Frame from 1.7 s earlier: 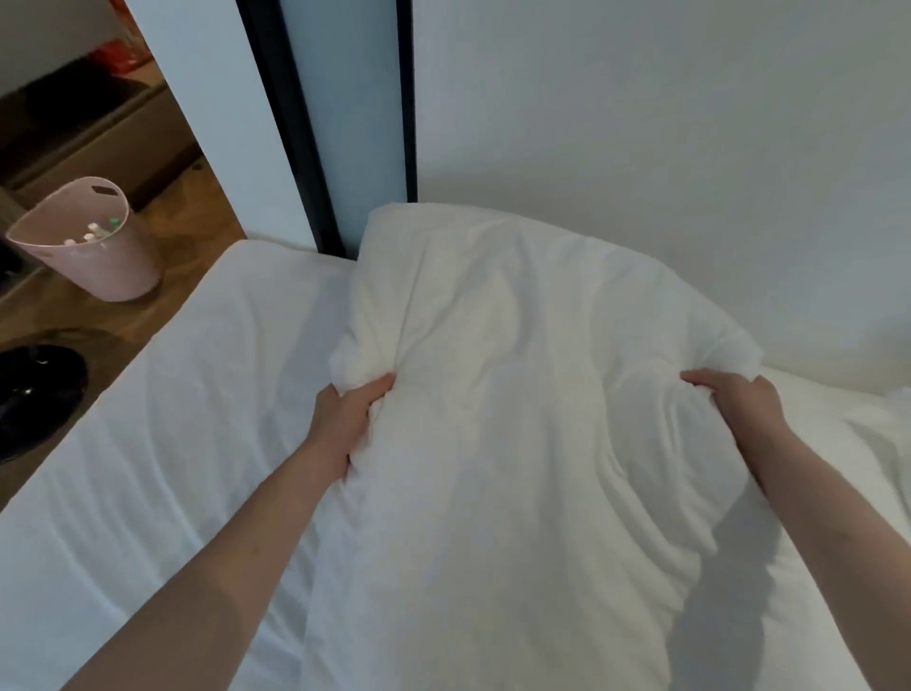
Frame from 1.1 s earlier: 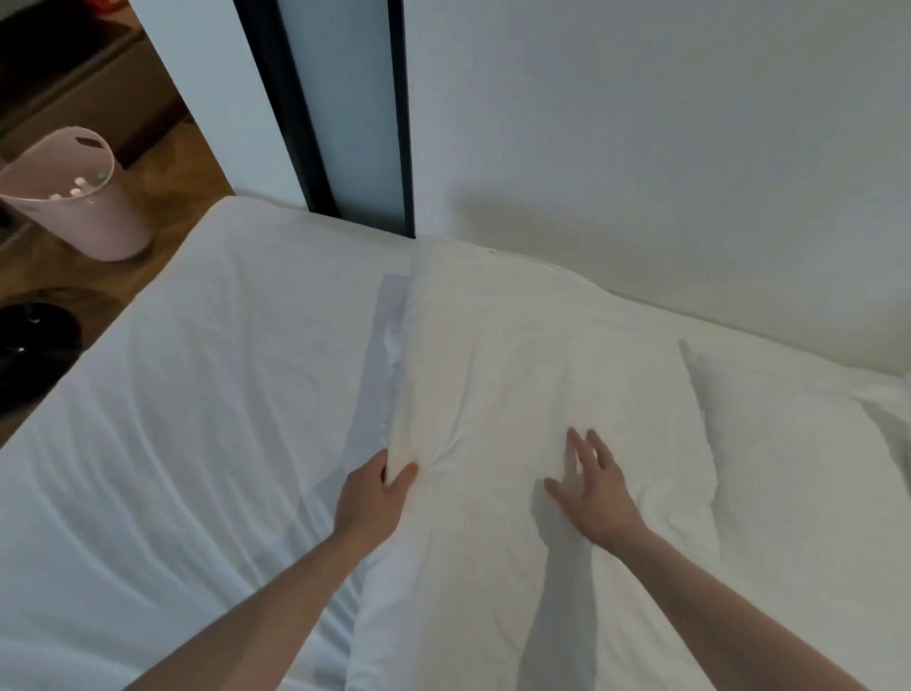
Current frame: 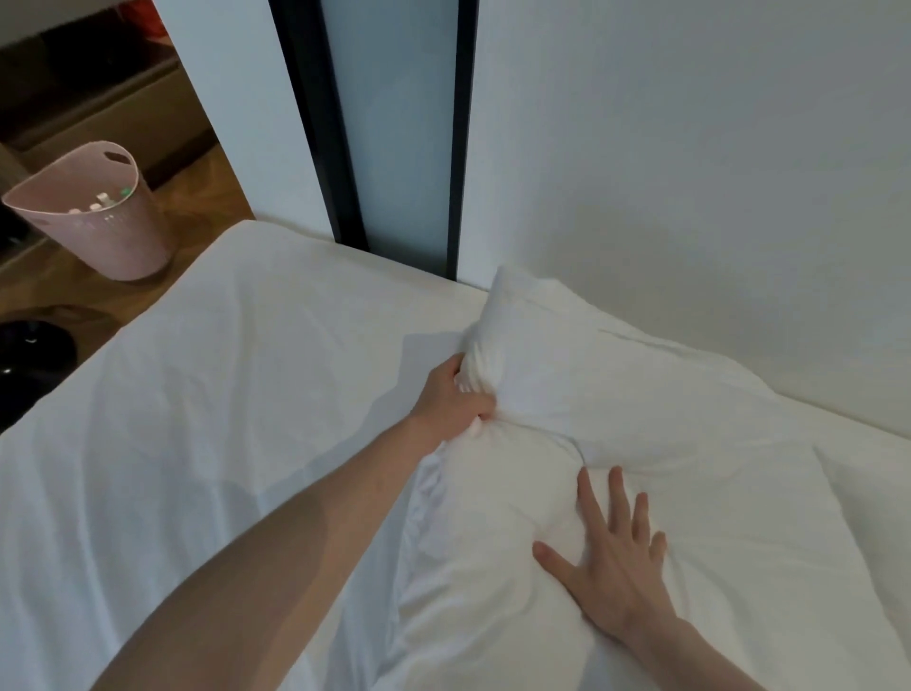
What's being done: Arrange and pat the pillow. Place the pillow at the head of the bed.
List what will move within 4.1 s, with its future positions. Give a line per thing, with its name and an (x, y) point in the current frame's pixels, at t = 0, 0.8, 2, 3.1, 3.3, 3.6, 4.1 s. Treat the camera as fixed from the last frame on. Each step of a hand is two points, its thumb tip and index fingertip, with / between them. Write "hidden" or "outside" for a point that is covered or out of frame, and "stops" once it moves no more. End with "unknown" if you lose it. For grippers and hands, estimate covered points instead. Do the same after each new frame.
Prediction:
folded white duvet: (626, 527) (658, 654) stops
left hand: (489, 412)/(483, 380) (490, 405)/(479, 364) (520, 489)/(497, 432) outside outside outside outside
right hand: (540, 546)/(589, 469) (511, 433)/(538, 394) (553, 542)/(555, 491) outside outside outside outside

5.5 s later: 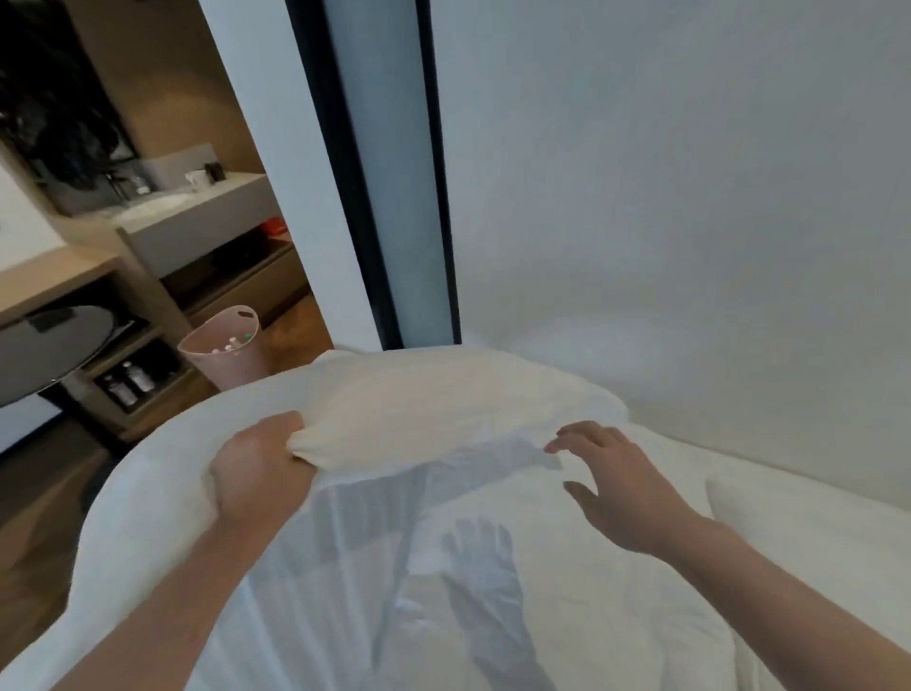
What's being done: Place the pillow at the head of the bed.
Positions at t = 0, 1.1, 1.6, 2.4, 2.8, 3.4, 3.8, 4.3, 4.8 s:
folded white duvet: (555, 598) (555, 598) (555, 598) (555, 598) (555, 598) (555, 598) (555, 598) (555, 598) (536, 595)
white pillow: (299, 442) (355, 545) stops
white pillow: (826, 570) (826, 570) (826, 570) outside outside (356, 517) (248, 590) (302, 500) (302, 500)
left hand: (295, 443)/(298, 448) (639, 674)/(638, 658) outside outside (770, 590)/(823, 667) (306, 423)/(270, 413) (203, 495)/(159, 497) (370, 559)/(380, 530) (451, 548)/(413, 546)
right hand: (567, 484)/(547, 448) outside outside outside outside (426, 532)/(437, 542) (330, 604)/(343, 602) (548, 630)/(570, 606) (662, 656)/(716, 638)

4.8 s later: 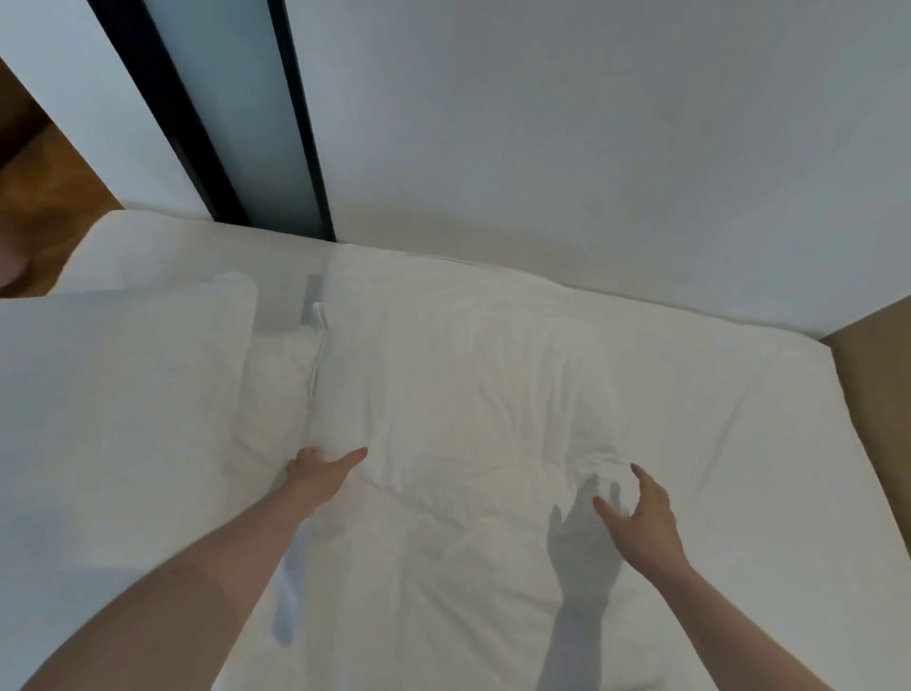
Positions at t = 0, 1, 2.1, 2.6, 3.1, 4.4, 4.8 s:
folded white duvet: (463, 470) (512, 469) outside outside outside (859, 446) (855, 439)
left hand: (364, 450)/(314, 454) (400, 442)/(352, 423) (883, 486)/(798, 434) (823, 576)/(740, 513) (785, 578)/(749, 530) (708, 373)/(677, 362) (701, 375)/(668, 359)
right hand: (594, 502)/(634, 472) (600, 488)/(599, 481) outside outside (854, 552)/(878, 524) (730, 505)/(748, 475) (731, 502)/(744, 474)

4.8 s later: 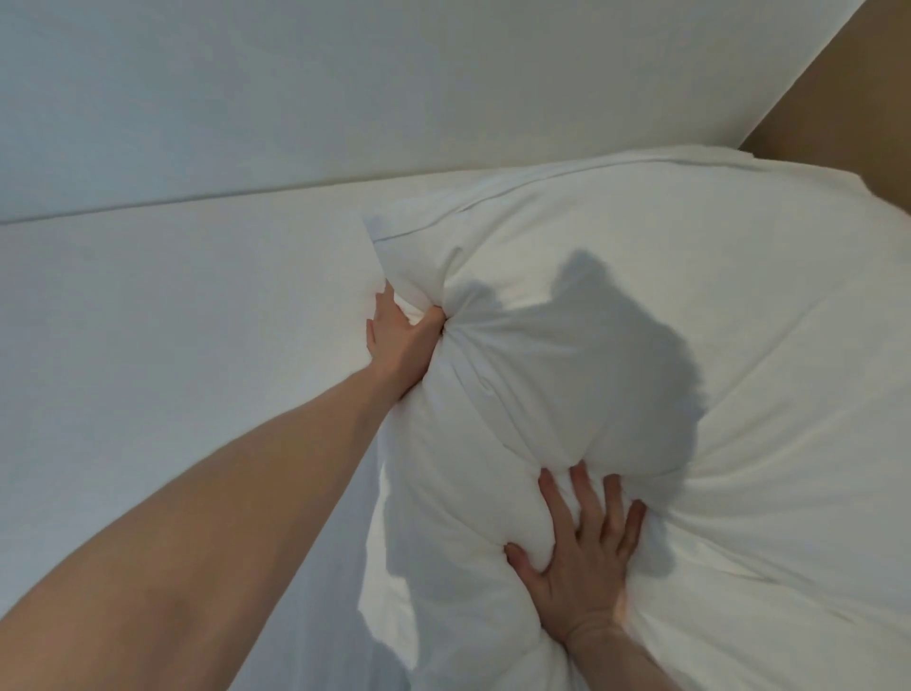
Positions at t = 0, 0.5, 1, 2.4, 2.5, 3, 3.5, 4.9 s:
folded white duvet: (655, 427) (651, 543) (402, 528) stops
white pillow: outside outside outside outside outside outside outside (659, 420)
left hand: (443, 303)/(408, 281) (401, 473)/(375, 423) outside outside outside unknown
right hand: (507, 540)/(543, 472) (515, 583)/(564, 515) outside unknown

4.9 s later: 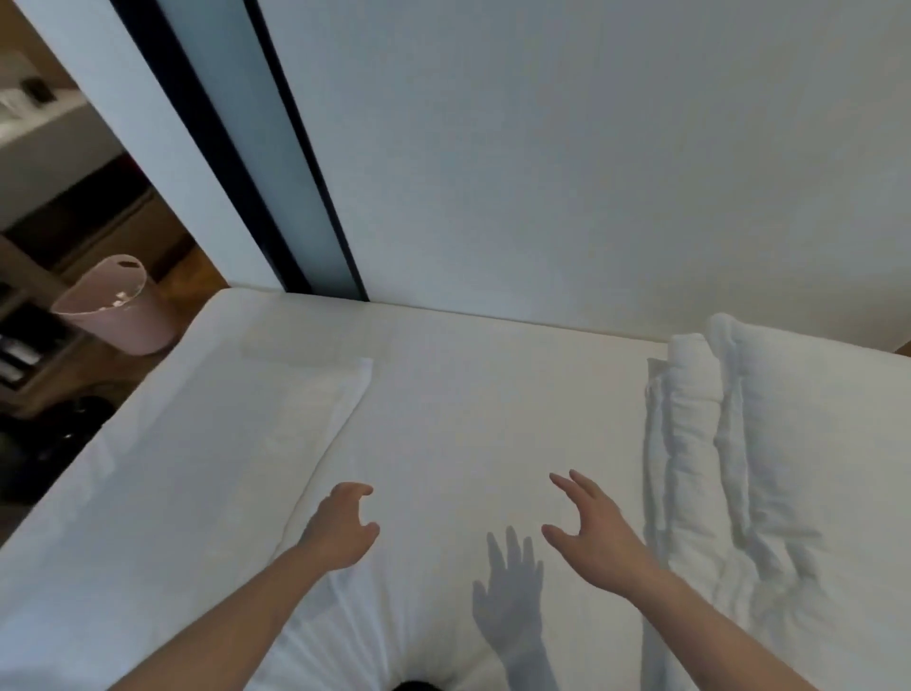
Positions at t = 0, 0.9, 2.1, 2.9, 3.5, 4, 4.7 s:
white pillow: (185, 499) (166, 506) (318, 536) (380, 502) (600, 532) outside outside
left hand: (375, 526)/(367, 492) (176, 625)/(157, 657) (265, 573)/(243, 623) (355, 465)/(361, 450) (518, 428)/(523, 399) outside/(900, 475) outside
right hand: (546, 524)/(554, 473) (385, 532)/(397, 488) (391, 550)/(437, 531) (469, 500)/(475, 536) (727, 484)/(731, 477) outside outside

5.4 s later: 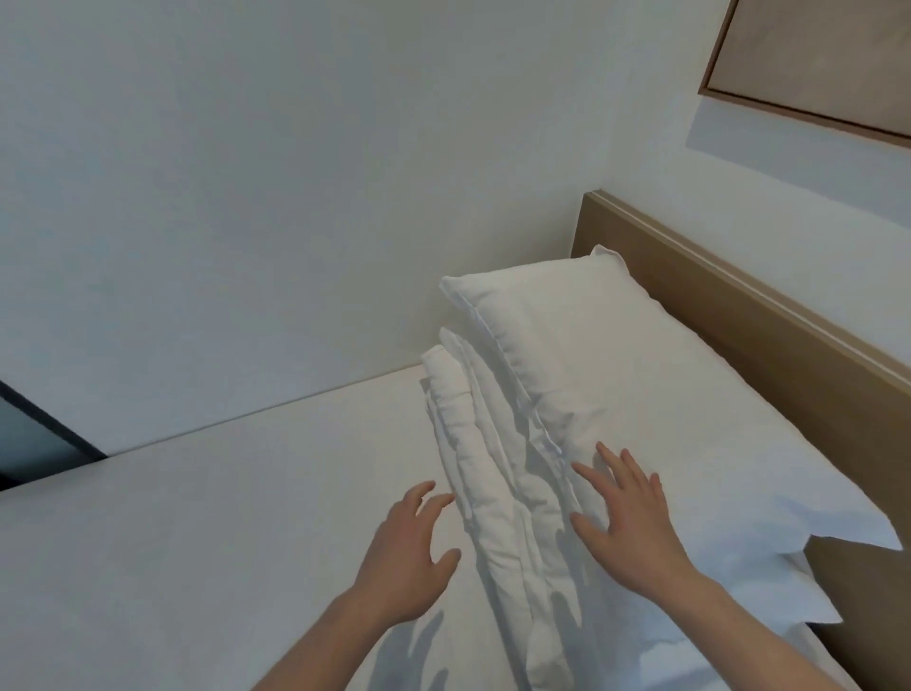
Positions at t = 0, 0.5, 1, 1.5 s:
left hand: (459, 543)/(452, 490) outside/(335, 605) outside outside
right hand: (573, 510)/(575, 462) (513, 667)/(507, 571) outside outside

